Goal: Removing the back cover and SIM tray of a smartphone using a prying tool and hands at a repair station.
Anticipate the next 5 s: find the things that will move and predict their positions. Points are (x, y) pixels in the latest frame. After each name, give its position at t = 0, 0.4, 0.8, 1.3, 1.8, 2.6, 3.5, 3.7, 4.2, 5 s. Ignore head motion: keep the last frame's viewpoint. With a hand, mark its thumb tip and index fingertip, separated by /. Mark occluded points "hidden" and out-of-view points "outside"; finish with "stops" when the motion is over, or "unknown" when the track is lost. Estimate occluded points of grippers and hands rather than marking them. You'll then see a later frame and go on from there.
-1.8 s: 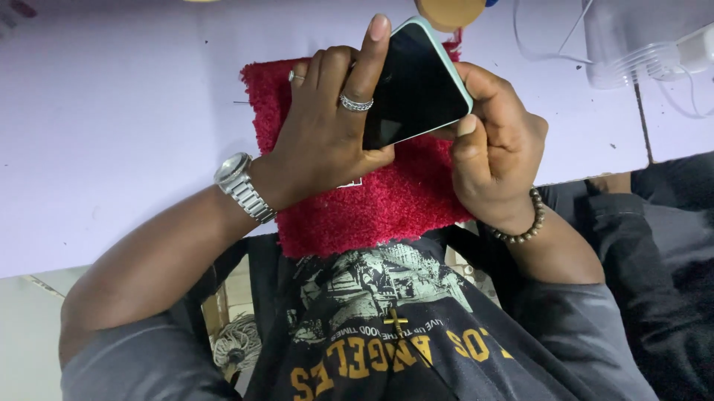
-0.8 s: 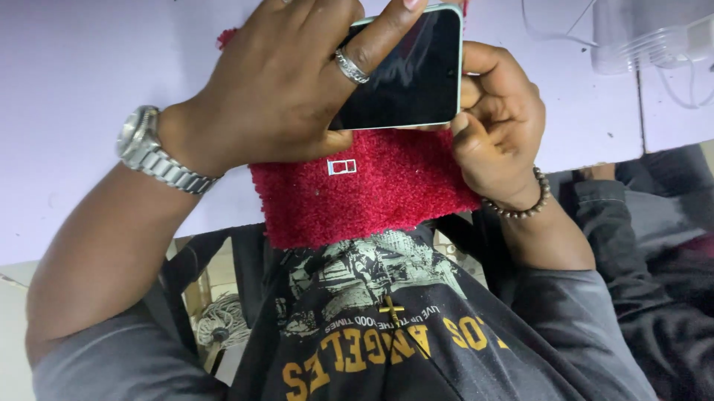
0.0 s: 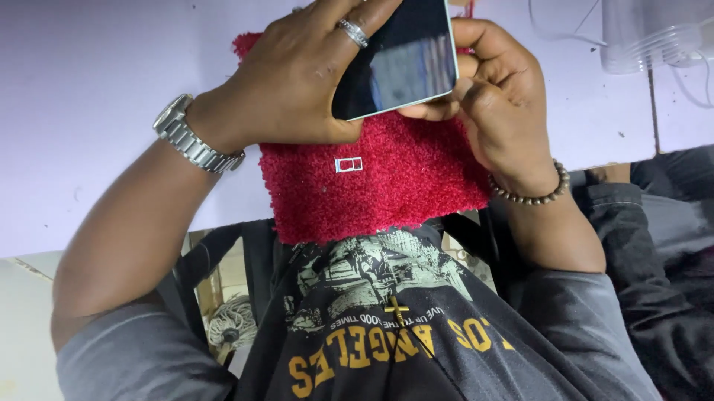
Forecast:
mint green smartphone: (382, 62) (378, 56) (382, 66) (402, 49) (409, 57) (418, 61) (461, 34) (446, 43) (431, 52) (437, 60)
left hand: (365, 122)/outside (365, 106)/outside (369, 104)/outside (415, 116)/outside (376, 49)/outside (386, 56)/outside (380, 98)/(410, 35) (383, 100)/(401, 48) (356, 96)/(361, 85) (370, 98)/(364, 94)
right hand: (461, 83)/(428, 36) (444, 97)/(423, 49) (444, 98)/(427, 54) (411, 97)/(437, 23) (423, 83)/outside (434, 70)/outside (489, 58)/outside (467, 62)/outside (456, 79)/outside (457, 74)/outside

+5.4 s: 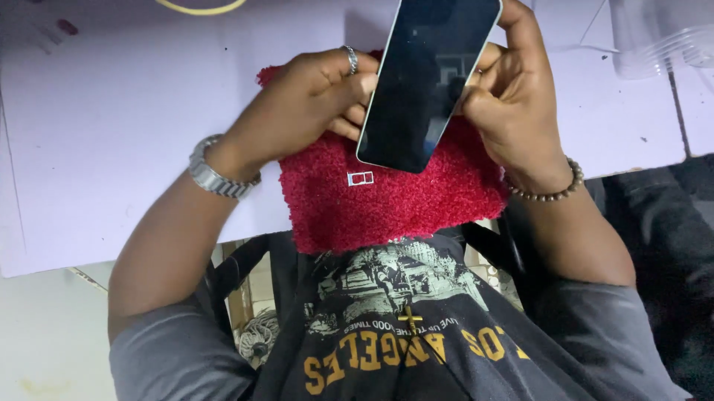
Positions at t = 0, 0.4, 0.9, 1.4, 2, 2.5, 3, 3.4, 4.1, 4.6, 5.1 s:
mint green smartphone: (427, 76) (421, 68) (385, 67) (379, 68) (391, 71) (389, 75) (386, 52) (342, 127) (335, 144) stops
small metal prying blade: hidden hidden (426, 56) (426, 56) (426, 56) (426, 56) (426, 56) (426, 56) (389, 113) (372, 145) (368, 149)
left hand: (373, 82)/(391, 93) (432, 151)/(381, 40) (402, 114)/(357, 23) (398, 113)/(350, 23) (415, 140)/(359, 24) (406, 146)/(361, 32) (369, 126)/(351, 4) (314, 182)/(338, 96) (295, 188)/(339, 125) (294, 188)/(339, 125) (285, 186)/(338, 125)
right hand: (455, 91)/(475, 14) (440, 83)/(469, 21) (408, 139)/(399, 77) (398, 140)/(391, 93) (413, 142)/(405, 93) (399, 142)/(404, 95) (378, 159)/(388, 99) (468, 85)/(451, 81) (411, 94)/(410, 111) (392, 141)/(385, 143) (387, 151)/(386, 152)

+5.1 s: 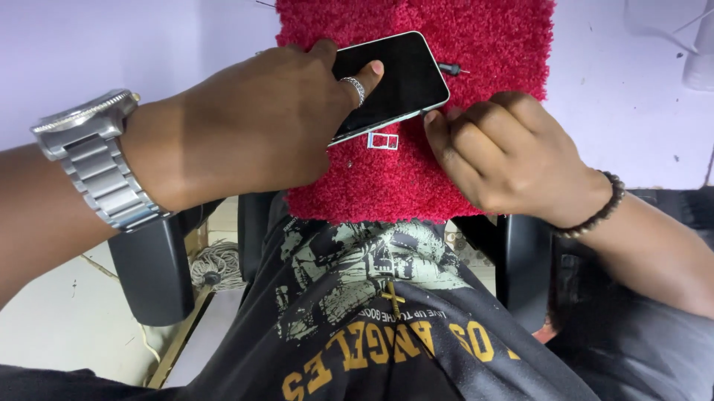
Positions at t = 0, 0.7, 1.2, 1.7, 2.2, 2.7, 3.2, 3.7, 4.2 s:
small metal prying blade: (426, 114) hidden hidden (425, 119) (428, 116) (431, 112) (459, 101) hidden hidden
left hand: (296, 135)/(378, 65) (299, 129)/(379, 75) (307, 135)/(377, 72) (300, 127)/(379, 75) (294, 136)/(382, 77) (318, 144)/(377, 78) (312, 148)/(380, 77) (306, 144)/(380, 78) (297, 141)/(381, 79)
right hand: (442, 120)/(438, 119) (436, 118)/(443, 125) (435, 114)/(438, 124) (442, 131)/(436, 128) (445, 109)/(455, 127) (447, 111)/(443, 114) (476, 94)/(474, 95) (461, 106)/(460, 107) (442, 109)/(456, 114)

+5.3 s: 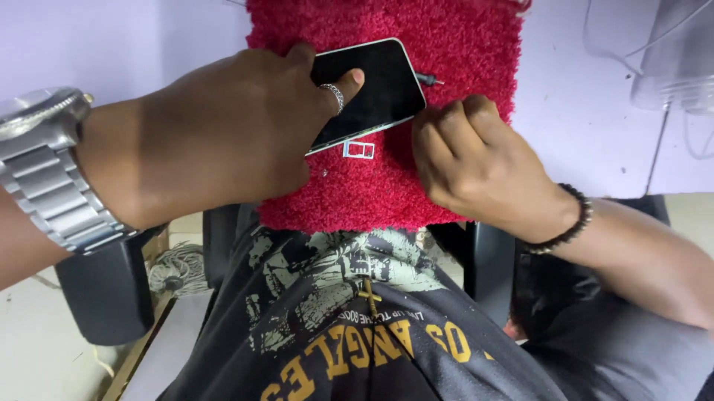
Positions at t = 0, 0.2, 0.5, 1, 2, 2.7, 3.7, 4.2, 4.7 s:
mint green smartphone: (350, 96) (353, 96) (353, 95) (424, 74) (470, 88) (433, 101) (500, 214) (531, 261) (521, 256)
small metal prying blade: hidden hidden hidden (461, 63) hidden (524, 68) stops
left hand: (286, 142)/(360, 76) (293, 143)/(355, 78) (281, 131)/(357, 73) (361, 156)/outside (444, 193)/(439, 99) (412, 234)/(419, 115) (464, 276)/(531, 188) (455, 329)/(584, 231) (456, 329)/(588, 191)
right hand: (435, 124)/(439, 124) (435, 117)/(437, 122) (432, 110)/(439, 112) (472, 69)/(486, 43) (458, 202)/(548, 110) (394, 185)/(559, 45) (526, 213)/(565, 123) (558, 229)/outside (552, 220)/outside

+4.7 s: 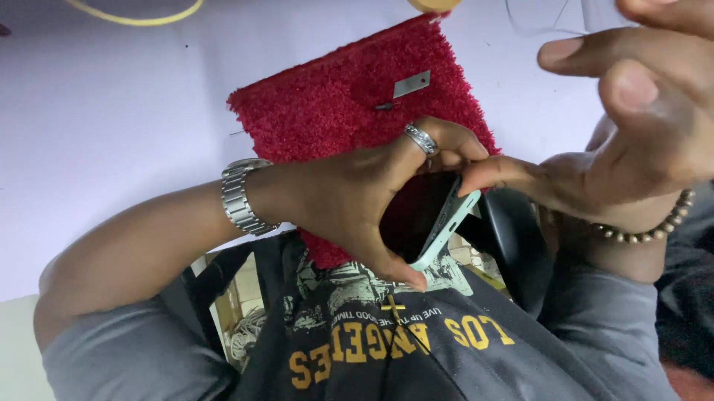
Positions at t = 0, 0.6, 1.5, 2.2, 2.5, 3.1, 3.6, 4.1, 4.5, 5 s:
mint green smartphone: (430, 217) (399, 190) (358, 68) (357, 72) (360, 72) (356, 67) (358, 71) (347, 66) (347, 82) (383, 92)
small metal prying blade: (412, 84) (428, 80) (456, 75) (431, 92) (428, 95) (417, 86) (408, 91) (413, 99) (416, 105) (421, 112)
left hand: (414, 292)/(471, 156) (411, 257)/(441, 140) (421, 83)/(371, 68) (419, 116)/(376, 70) (421, 115)/(379, 73) (393, 85)/(370, 58) (381, 86)/(369, 68) (392, 84)/(367, 68) (411, 99)/(346, 87) (439, 116)/(385, 82)
right hand: (464, 186)/(639, 80) (407, 96)/(417, 94) (446, 89)/(453, 34) (433, 97)/(438, 90) (429, 103)/(436, 95) (433, 90)/(439, 93) (416, 105)/(417, 99) (428, 91)/(410, 98) (400, 106)/(409, 100) (437, 124)/(431, 114)

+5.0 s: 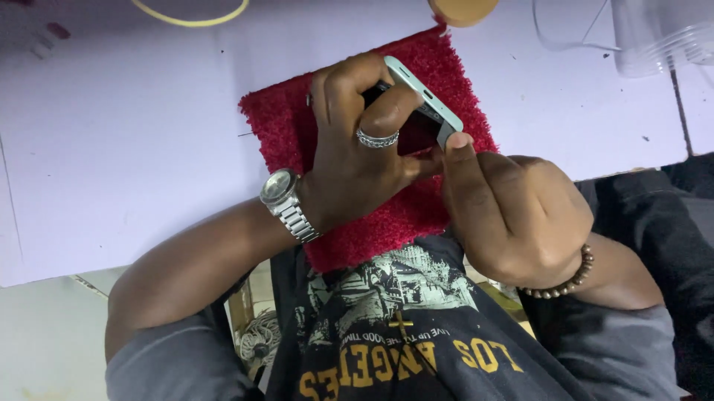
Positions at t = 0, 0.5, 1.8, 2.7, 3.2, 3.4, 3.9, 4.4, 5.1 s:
small metal prying blade: (445, 134) hidden hidden (447, 111) (443, 107) (444, 110) (445, 118) (447, 125) (457, 128)
left hand: (463, 136)/(410, 103) (470, 128)/(404, 97) (454, 126)/(411, 88) (457, 135)/(409, 102) (441, 124)/(400, 87) (429, 126)/(392, 96) (458, 145)/(413, 106) (455, 158)/(409, 116) (450, 115)/(405, 91)
right hand: (461, 146)/(456, 136) (467, 133)/(478, 163) (478, 118)/(488, 137) (468, 113)/(472, 125) (469, 121)/(488, 135) (472, 122)/(467, 134) (516, 149)/(513, 154) (453, 124)/(502, 152) (468, 148)/(463, 173)

